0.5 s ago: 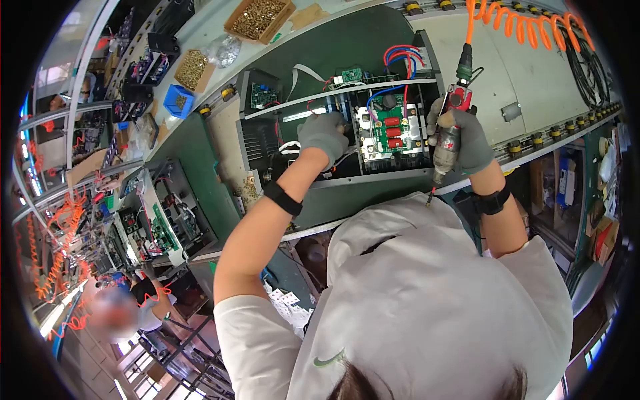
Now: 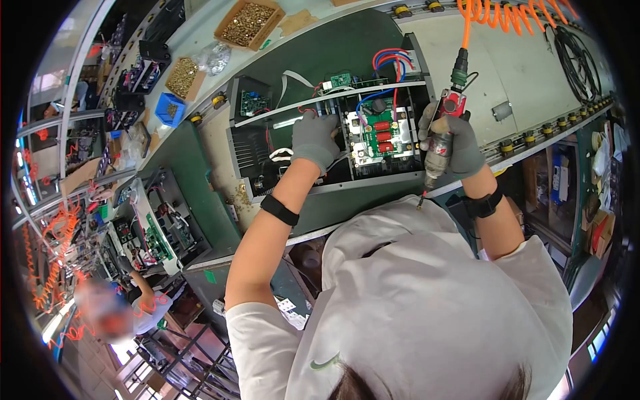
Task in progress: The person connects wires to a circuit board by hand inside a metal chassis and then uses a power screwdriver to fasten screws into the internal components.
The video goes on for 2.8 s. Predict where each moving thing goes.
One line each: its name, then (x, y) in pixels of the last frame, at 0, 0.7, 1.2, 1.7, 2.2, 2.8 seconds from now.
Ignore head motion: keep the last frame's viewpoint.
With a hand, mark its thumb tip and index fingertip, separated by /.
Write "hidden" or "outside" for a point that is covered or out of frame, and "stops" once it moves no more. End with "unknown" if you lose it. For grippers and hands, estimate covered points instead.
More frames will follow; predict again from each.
red and silver pneumatic screwdriver: (445, 130) (443, 123) (384, 62) (409, 67) (381, 74) (389, 77)
left hand: (331, 137)/(332, 129) (333, 132)/(331, 124) (342, 135)/(339, 124) (369, 124)/(361, 112) (367, 117)/(365, 102) (365, 121)/(365, 111)
right hand: (440, 124)/(431, 116) (438, 110)/(427, 104) (361, 72)/(359, 52) (384, 78)/(381, 64) (365, 91)/(362, 70) (364, 96)/(361, 71)

